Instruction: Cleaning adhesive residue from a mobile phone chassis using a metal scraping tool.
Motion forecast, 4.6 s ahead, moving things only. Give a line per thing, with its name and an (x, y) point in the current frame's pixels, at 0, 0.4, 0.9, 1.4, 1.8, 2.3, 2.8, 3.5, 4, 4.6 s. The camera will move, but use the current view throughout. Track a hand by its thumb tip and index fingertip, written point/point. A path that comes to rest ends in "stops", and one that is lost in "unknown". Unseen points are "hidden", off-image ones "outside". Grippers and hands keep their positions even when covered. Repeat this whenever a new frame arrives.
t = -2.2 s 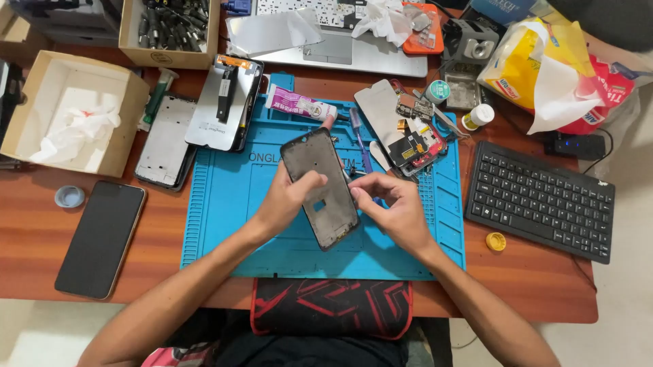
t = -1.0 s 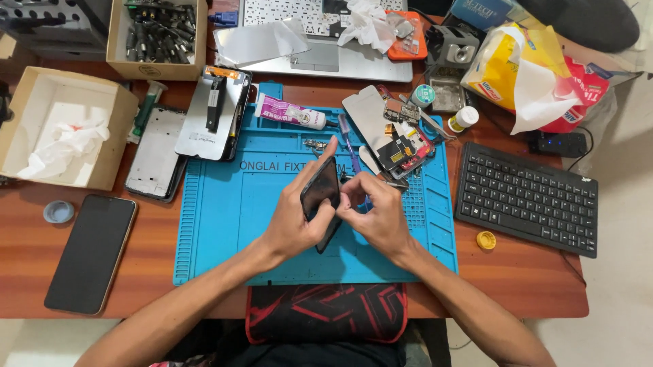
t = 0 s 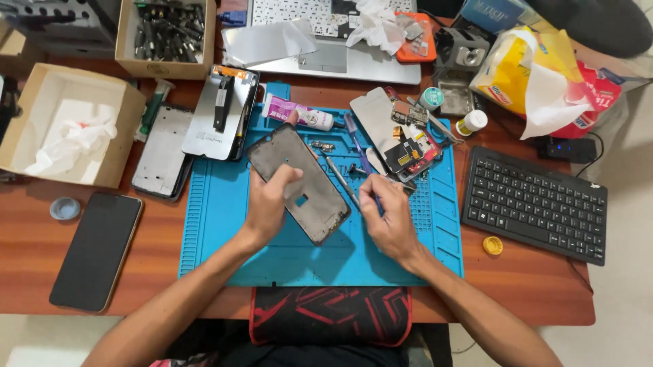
gray phone chassis with black rim: (298, 183) (299, 185) (300, 186) (299, 188) (308, 175) (315, 180) (317, 183) (315, 184) (312, 182) (302, 175)
left hand: (295, 171)/(296, 133) (298, 168)/(302, 150) (300, 173)/(284, 165) (301, 179)/(279, 184) (343, 180)/(329, 146) (343, 184)/(345, 154) (342, 185)/(354, 173) (337, 192)/(348, 150) (335, 189)/(337, 150) (335, 175)/(316, 138)
right hand: (360, 196)/(362, 206) (358, 190)/(347, 193) (352, 191)/(340, 200) (341, 201)/(342, 209) (351, 189)/(350, 200) (346, 205)/(347, 205) (348, 208)/(346, 206) (350, 209)/(347, 204) (352, 206)/(348, 204) (354, 199)/(346, 188)

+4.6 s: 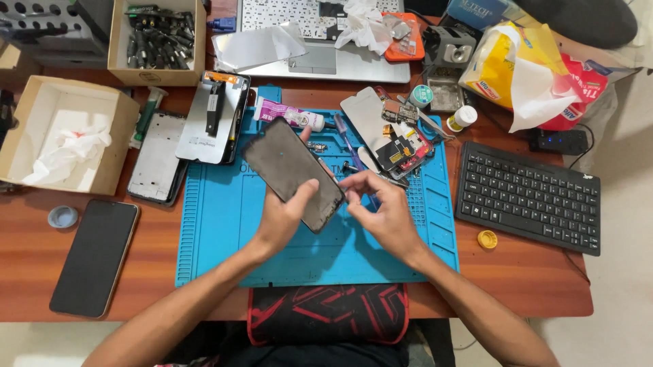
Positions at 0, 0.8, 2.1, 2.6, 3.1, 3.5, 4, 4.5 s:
gray phone chassis with black rim: (294, 174) (289, 171) (303, 193) (322, 229) (317, 231) (317, 230) (309, 203) (291, 182)
left hand: (327, 173)/(307, 137) (325, 171)/(306, 135) (351, 207)/(347, 161) (328, 171)/(367, 186) (311, 170)/(359, 175) (313, 172)/(361, 176) (276, 144)/(333, 143) (290, 142)/(293, 145)
right hand: (347, 197)/(338, 186) (337, 193)/(338, 185) (356, 182)/(354, 185) (350, 183)/(346, 182) (376, 161)/(350, 171) (378, 161)/(351, 171) (375, 167)/(369, 162) (342, 197)/(340, 183)

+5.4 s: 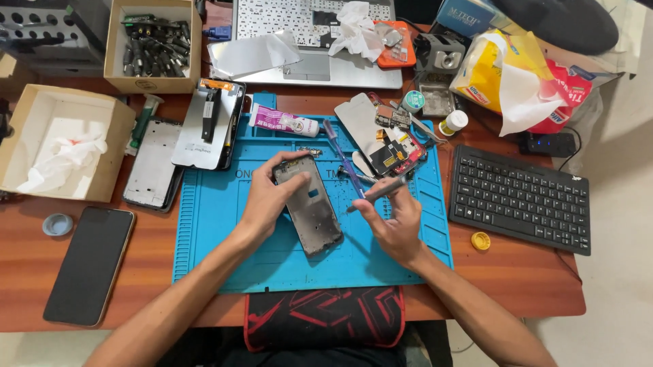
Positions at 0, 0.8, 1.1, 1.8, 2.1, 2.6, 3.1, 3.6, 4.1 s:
slim metal scraping tool: (379, 193) (367, 222) (378, 218) (348, 221) (346, 218) (346, 218) (342, 221) (340, 216) (342, 215)
left hand: (309, 176)/(309, 153) (303, 178)/(308, 175) (299, 176)/(308, 168) (303, 180)/(305, 170) (303, 179)/(306, 170) (301, 178)/(305, 170) (304, 188)/(306, 170) stops
right hand: (359, 199)/(370, 193) (354, 218)/(366, 228) (362, 196)/(356, 187) (327, 204)/(331, 201) (327, 202)/(332, 203) (327, 201)/(331, 204) (323, 209)/(328, 209) (322, 203)/(327, 203) (321, 202)/(327, 202)

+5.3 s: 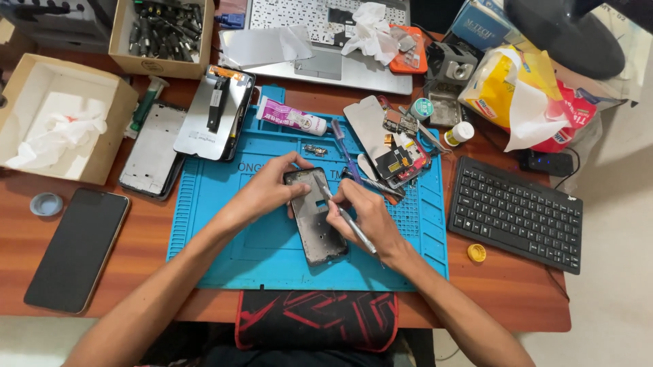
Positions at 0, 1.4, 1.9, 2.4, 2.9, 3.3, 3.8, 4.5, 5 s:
slim metal scraping tool: (348, 218) (350, 217) (352, 220) (351, 217) (350, 217) (348, 220) (346, 221) (355, 221) (367, 228)
right hand: (327, 204)/(334, 205) (333, 203)/(339, 207) (330, 203)/(338, 205) (330, 199)/(335, 202) (330, 199)/(336, 202) (326, 205)/(332, 207) (327, 205)/(332, 207) (336, 203)/(340, 205) (342, 205)/(349, 208)

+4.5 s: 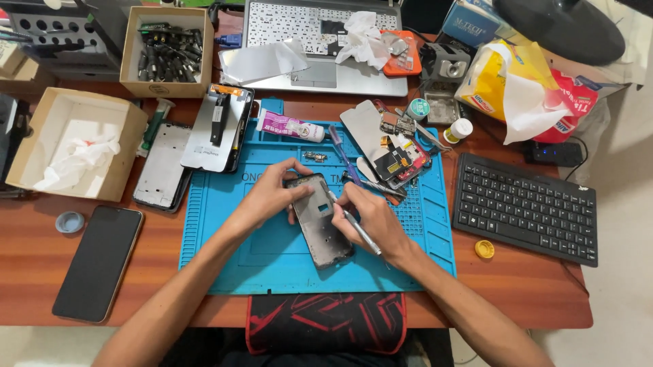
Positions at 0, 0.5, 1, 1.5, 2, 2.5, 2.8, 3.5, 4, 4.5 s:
gray phone chassis with black rim: (319, 220) (320, 225) (320, 224) (321, 221) (321, 220) (315, 212) (319, 211) (329, 212) (333, 219) (334, 217)
slim metal scraping tool: (354, 222) (367, 229) (364, 227) (365, 225) (366, 219) (361, 211) (364, 215) (378, 208) (391, 209) (388, 207)
left hand: (312, 189)/(311, 175) (308, 183)/(312, 181) (299, 185)/(311, 177) (296, 171)/(302, 170) (332, 196)/(329, 186) (322, 178)/(321, 176) (320, 175)/(327, 183) (339, 205)/(354, 193) (334, 218)/(355, 209) (335, 216)/(357, 192)
right hand: (334, 206)/(339, 207) (341, 207)/(347, 210) (342, 206)/(346, 207) (341, 204)/(343, 202) (345, 198)/(344, 194) (334, 195)/(331, 190) (336, 197)/(338, 203) (348, 182)/(362, 203) (362, 179)/(365, 196) (362, 180)/(362, 193)

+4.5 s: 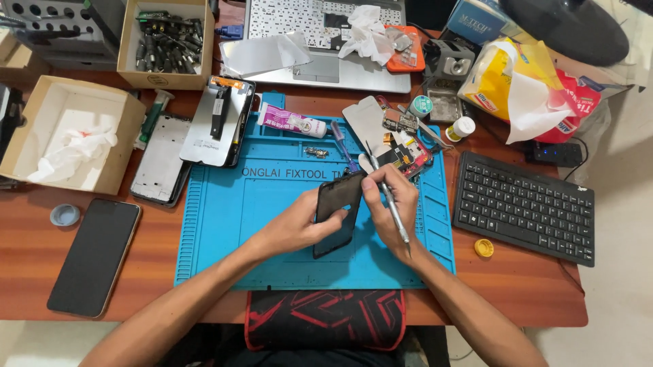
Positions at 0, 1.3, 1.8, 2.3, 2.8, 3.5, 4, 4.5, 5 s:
gray phone chassis with black rim: (337, 214) (316, 206) (314, 205) (314, 206) stops
slim metal scraping tool: (392, 205) (373, 223) (363, 222) (363, 221) (362, 222) (361, 223) (360, 217) stops
left hand: (337, 213)/(360, 189) (322, 174)/(327, 165) (317, 168)/(315, 168) (316, 167)/(314, 170) (321, 169)/(318, 170) (324, 167)/(316, 168) (315, 174)/(305, 176) (314, 177)/(306, 180) (314, 179)/(305, 184)
right hand: (366, 177)/(365, 190) (351, 199)/(350, 193) (344, 201)/(341, 195) (343, 201)/(339, 197) (342, 202)/(340, 199) (341, 202)/(340, 200) (337, 195)/(336, 191) stops

